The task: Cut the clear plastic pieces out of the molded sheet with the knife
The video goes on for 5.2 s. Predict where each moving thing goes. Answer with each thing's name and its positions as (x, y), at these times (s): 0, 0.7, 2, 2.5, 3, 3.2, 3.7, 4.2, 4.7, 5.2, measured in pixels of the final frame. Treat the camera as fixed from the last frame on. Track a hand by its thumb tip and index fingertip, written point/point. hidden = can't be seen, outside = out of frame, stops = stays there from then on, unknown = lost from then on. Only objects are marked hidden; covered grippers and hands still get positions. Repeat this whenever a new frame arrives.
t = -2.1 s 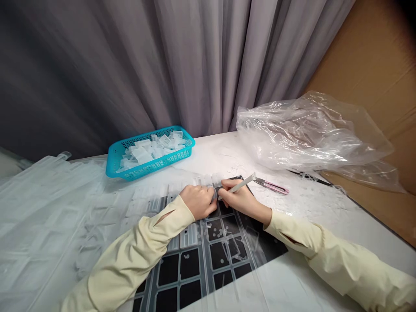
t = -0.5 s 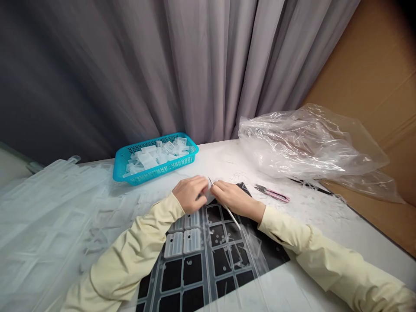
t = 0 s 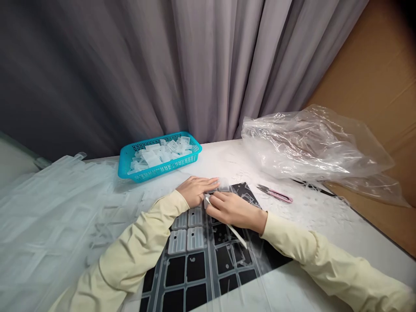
white craft knife: (228, 224) (238, 203) (253, 178) (253, 178) (252, 178) (253, 178) (244, 170) (231, 179) (233, 189) (228, 192)
clear rectangular plastic piece: (209, 198) hidden (224, 182) (227, 185) (226, 183) (226, 183) (224, 180) (217, 185) (213, 186) (211, 184)
left hand: (200, 194)/(220, 185) (205, 199)/(220, 187) (226, 187)/(227, 180) (227, 189)/(228, 185) (228, 186)/(226, 189) (224, 177)/(222, 181) (222, 180)/(223, 180) (209, 182)/(220, 166) (225, 172)/(218, 179) (222, 171)/(220, 170)
right hand: (212, 207)/(214, 211) (225, 187)/(226, 188) (240, 178)/(244, 181) (238, 178)/(243, 183) (238, 183)/(244, 186) (238, 183)/(244, 185) (230, 163)/(233, 174) (222, 181)/(229, 176) (227, 185)/(231, 181) (224, 187)/(227, 184)

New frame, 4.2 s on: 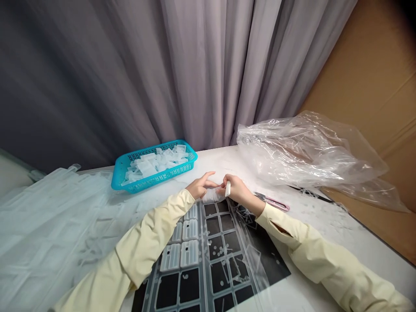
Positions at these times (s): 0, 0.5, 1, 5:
white craft knife: (228, 188) (229, 199) (224, 203) (243, 189)
left hand: (206, 191)/(217, 175) (222, 181)/(215, 188) (218, 180)/(217, 179) (196, 215)/(199, 209)
right hand: (219, 190)/(225, 185) (223, 195)/(227, 191) (220, 198)/(223, 194) (225, 196)/(233, 198)

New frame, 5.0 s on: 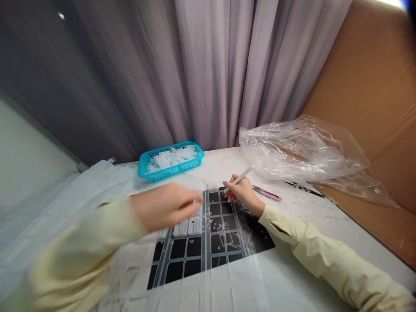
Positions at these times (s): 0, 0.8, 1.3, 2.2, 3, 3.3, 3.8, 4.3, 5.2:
white craft knife: (239, 179) (234, 180) (234, 180) (237, 173) (215, 186) (217, 191) (225, 204) (206, 150) (229, 216)
clear rectangular plastic piece: hidden (216, 189) hidden hidden (207, 186) (207, 188) (211, 194) (187, 149) hidden
left hand: (200, 194)/(203, 192) (218, 191)/(215, 188) unknown
right hand: (224, 183)/(231, 186) (221, 181)/(227, 186) (222, 182)/(228, 187) (225, 165)/(224, 174) (211, 185)/(213, 178) (213, 190)/(213, 184) (217, 199)/(220, 197) (194, 151)/(201, 148) (206, 223)/(217, 224)

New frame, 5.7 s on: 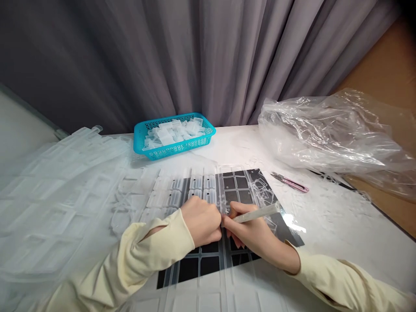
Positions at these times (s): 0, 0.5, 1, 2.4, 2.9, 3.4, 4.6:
left hand: (215, 223)/(208, 227) (218, 222)/(208, 227) (213, 219)/(205, 225) (214, 219)/(206, 223) (214, 220)/(208, 223) (215, 218)/(206, 221) (209, 202)/(213, 196)

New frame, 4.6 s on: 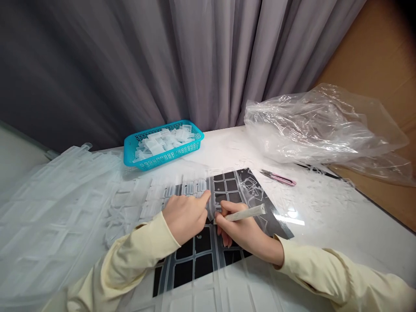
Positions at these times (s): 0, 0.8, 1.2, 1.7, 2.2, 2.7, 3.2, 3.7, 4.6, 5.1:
white craft knife: (242, 214) (222, 227) (212, 224) (213, 263) (210, 277) (204, 243) (218, 261) (218, 269) (222, 262) hidden
clear rectangular plastic piece: hidden (199, 213) (197, 222) (190, 232) (189, 240) (194, 230) (196, 244) (195, 247) (197, 231) hidden
left hand: (199, 208)/(204, 201) (193, 222)/(206, 196) (203, 196)/(214, 192) (208, 198)/(216, 193) (209, 200)/(216, 194) (206, 202)/(216, 195) unknown
right hand: (219, 219)/(227, 227) (200, 208)/(211, 215) (198, 216)/(212, 212) (196, 237)/(207, 240) (204, 257)/(207, 270) (197, 225)/(198, 222) (202, 238)/(210, 242) (203, 246)/(211, 256) (203, 245)/(205, 250) unknown

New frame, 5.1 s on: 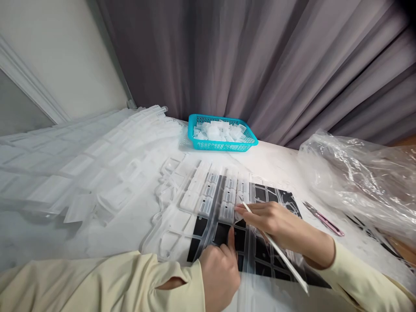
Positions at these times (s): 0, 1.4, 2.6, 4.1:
white craft knife: hidden (268, 244) (258, 232) (277, 216)
clear rectangular plastic piece: hidden (240, 207) (238, 205) (237, 198)
left hand: (230, 270)/(229, 255) (237, 211)/(238, 207) (246, 218)/(245, 196) (234, 202)/(244, 190)

